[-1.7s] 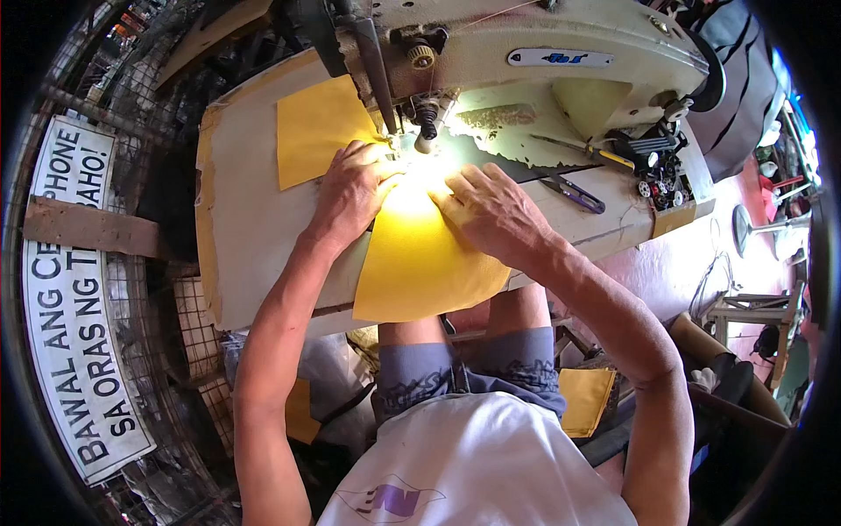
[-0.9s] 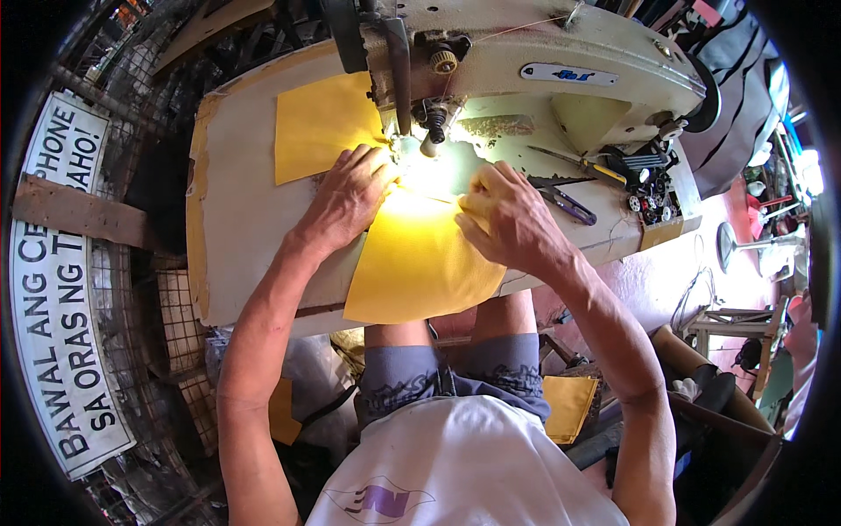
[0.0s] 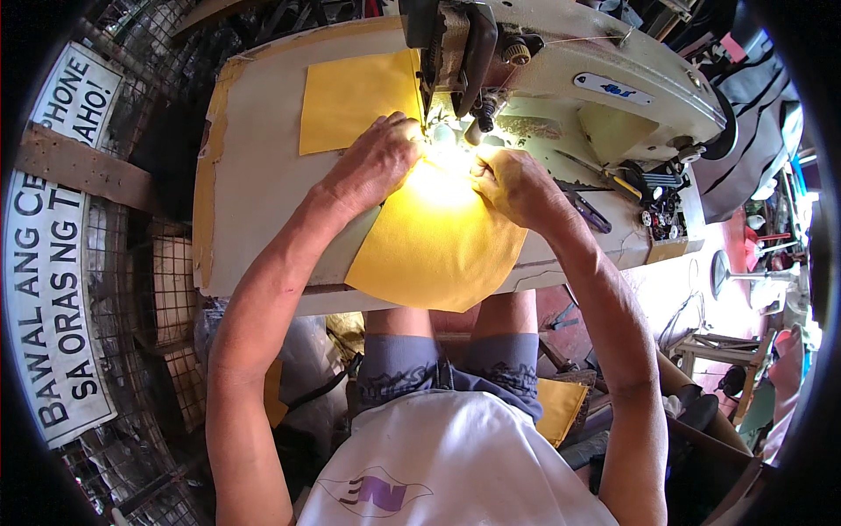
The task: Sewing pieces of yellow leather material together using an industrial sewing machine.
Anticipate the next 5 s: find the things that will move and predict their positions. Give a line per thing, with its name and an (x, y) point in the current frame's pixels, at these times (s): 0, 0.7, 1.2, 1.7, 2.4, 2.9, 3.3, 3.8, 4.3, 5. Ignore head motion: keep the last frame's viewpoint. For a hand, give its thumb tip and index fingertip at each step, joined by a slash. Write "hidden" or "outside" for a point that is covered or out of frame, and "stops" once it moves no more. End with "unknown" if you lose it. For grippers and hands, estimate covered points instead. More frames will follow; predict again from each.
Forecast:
yellow leather piece: (431, 239) (427, 250) (378, 246) (365, 235) (361, 222) (360, 202) (368, 197) (374, 193) (364, 191) (363, 190)
left hand: (416, 157)/(418, 149) (408, 184)/(412, 171) (414, 205)/(431, 177) (404, 188)/(425, 166) (400, 176)/(419, 158) (406, 185)/(424, 160) (415, 186)/(424, 162) (430, 211)/(441, 197) (423, 213)/(434, 201) (414, 232)/(437, 218)
right hand: (478, 179)/(486, 171) (484, 215)/(466, 190) (446, 247)/(449, 230) (438, 234)/(441, 218) (438, 222)/(435, 197) (432, 210)/(433, 186) (442, 217)/(453, 208) (452, 235)/(458, 223) (437, 248)/(441, 236) (442, 280)/(447, 246)

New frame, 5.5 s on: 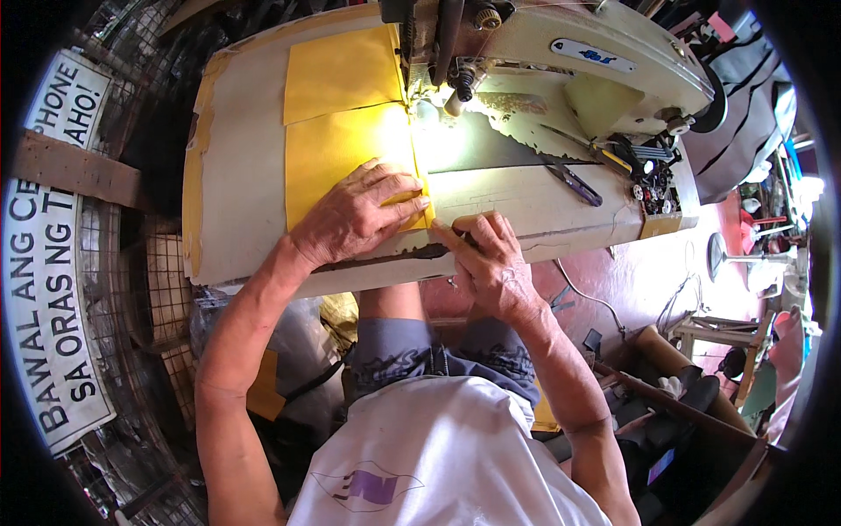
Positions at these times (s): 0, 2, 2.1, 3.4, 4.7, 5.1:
yellow leather piece: (343, 72) (343, 72) (343, 72) (335, 18) (554, 310) (562, 393)
yellow leather piece: (352, 171) (340, 87) (339, 83) (341, 99) stops
purple thread snips: (576, 183) (576, 183) (576, 183) (412, 30) (577, 197) (577, 197)
left hand: (405, 219)/(426, 201) (380, 139)/(396, 121) (381, 137)/(396, 119) (390, 37)/(388, 23) (402, 301)/(411, 274) (285, 172)/(282, 155)
right hand: (462, 267)/(442, 227) (455, 197)/(464, 155) (483, 197)/(493, 155) (422, 38)/(413, 28) (559, 325)/(551, 317) (563, 401)/(563, 396)

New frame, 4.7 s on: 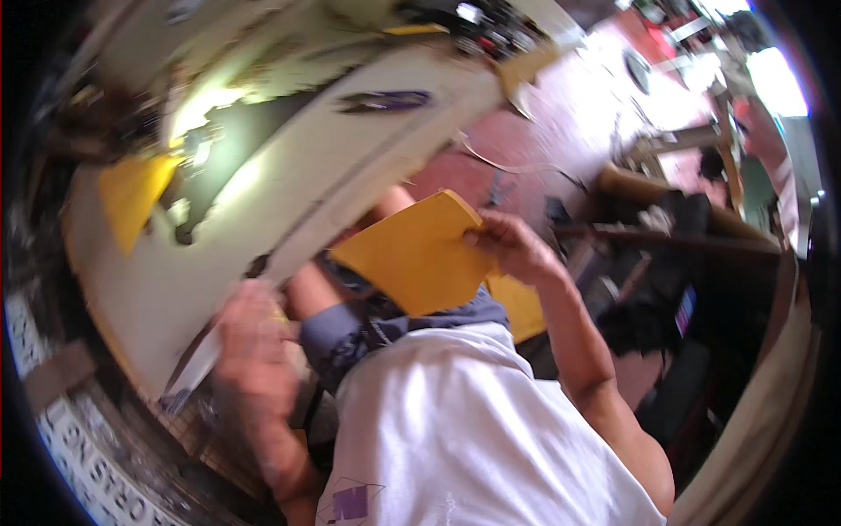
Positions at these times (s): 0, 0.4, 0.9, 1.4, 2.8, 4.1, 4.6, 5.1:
yellow leather piece: (414, 252) (537, 294) (533, 286) (512, 300) stops
large yellow leather piece: hidden hidden hidden (270, 428) (280, 416) (272, 440) (182, 305) (239, 260)
left hand: (281, 319)/(272, 291) (153, 266)/(145, 252) (227, 362)/(197, 360) (347, 362)/(342, 358) (294, 444)/(289, 447) (251, 466)/(247, 464) (274, 262)/(258, 248) (204, 184)/(201, 157)
right hand: (477, 239)/(465, 233) (552, 293)/(550, 287) (519, 297)/(540, 274) (534, 254)/(547, 231) (548, 263)/(569, 240) (521, 235)/(534, 211) (223, 168)/(245, 181) (263, 167)/(253, 154)

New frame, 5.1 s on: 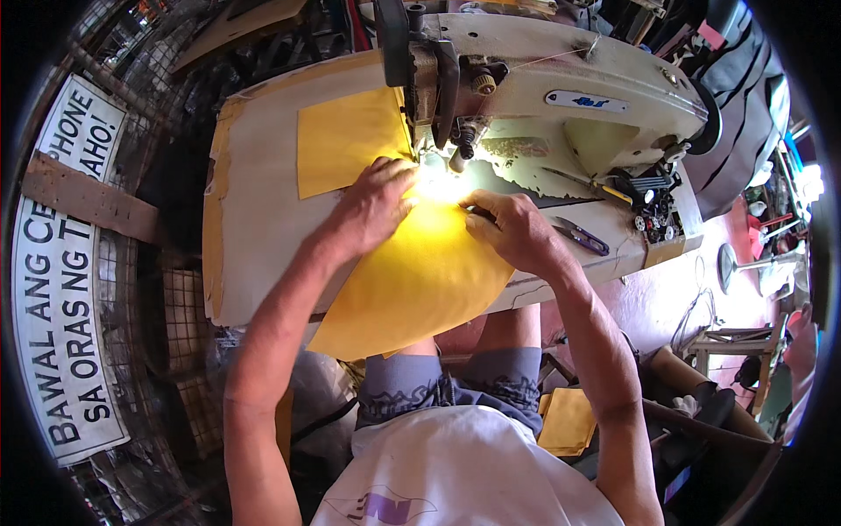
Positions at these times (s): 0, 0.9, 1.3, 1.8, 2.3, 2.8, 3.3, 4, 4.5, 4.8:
large yellow leather piece: (414, 279) (411, 269) (410, 263) (409, 276) (412, 274) (409, 272) (428, 272) (341, 261) (340, 255) (338, 247)
left hand: (412, 198)/(423, 176) (399, 211)/(415, 196) (400, 214)/(413, 197) (410, 195)/(401, 187) (411, 191)/(411, 183) (414, 192)/(422, 185) (429, 231)/(420, 204) (405, 227)/(417, 199) (403, 217)/(414, 188) (401, 211)/(417, 186)
right hand: (474, 223)/(466, 207) (476, 254)/(458, 220) (473, 256)/(455, 221) (454, 218)/(465, 216) (468, 216)/(470, 213) (470, 228)/(460, 210) (472, 248)/(457, 219) (435, 268)/(439, 249) (433, 261)/(435, 238) (431, 250)/(429, 219)

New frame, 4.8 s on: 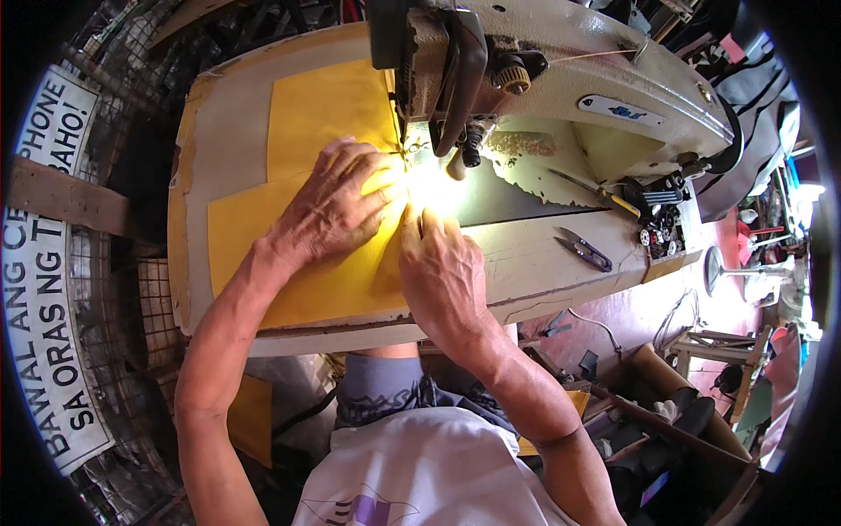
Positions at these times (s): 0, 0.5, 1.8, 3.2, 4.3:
large yellow leather piece: (310, 256) (306, 234) (307, 228) (316, 228) (315, 227)
left hand: (385, 210)/(404, 182) (397, 214)/(412, 180) (402, 239)/(420, 225) (401, 271)/(422, 251) (401, 283)/(424, 259)
right hand: (417, 255)/(416, 220) (418, 238)/(417, 209) (418, 287)/(427, 267) (468, 296)/(461, 258) (438, 312)/(437, 274)

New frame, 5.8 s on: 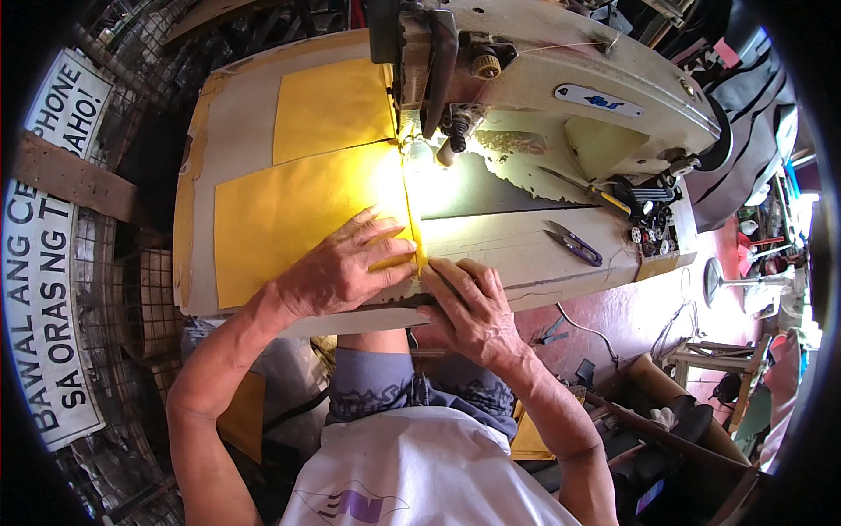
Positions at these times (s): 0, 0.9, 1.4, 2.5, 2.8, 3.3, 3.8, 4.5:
yellow leather piece: (334, 108) (334, 108) (334, 108) (331, 56) (329, 54) (324, 52) (307, 41) (514, 370)
large yellow leather piece: (313, 221) (309, 185) (307, 155) (305, 134) stops
purple thread snips: (574, 243) (574, 243) (574, 243) (472, 93) (426, 69) (411, 71) (558, 241) (543, 214)
left hand: (390, 283)/(413, 265) (384, 247)/(407, 229) (371, 206)/(401, 187) (386, 69)/(386, 50) unknown
right hand: (428, 310)/(429, 274) (422, 276)/(425, 238) (404, 243)/(417, 198) (478, 94)/(469, 81) (431, 72)/(420, 61) (416, 71)/(404, 61) (544, 234)/(547, 206) (532, 393)/(527, 379)

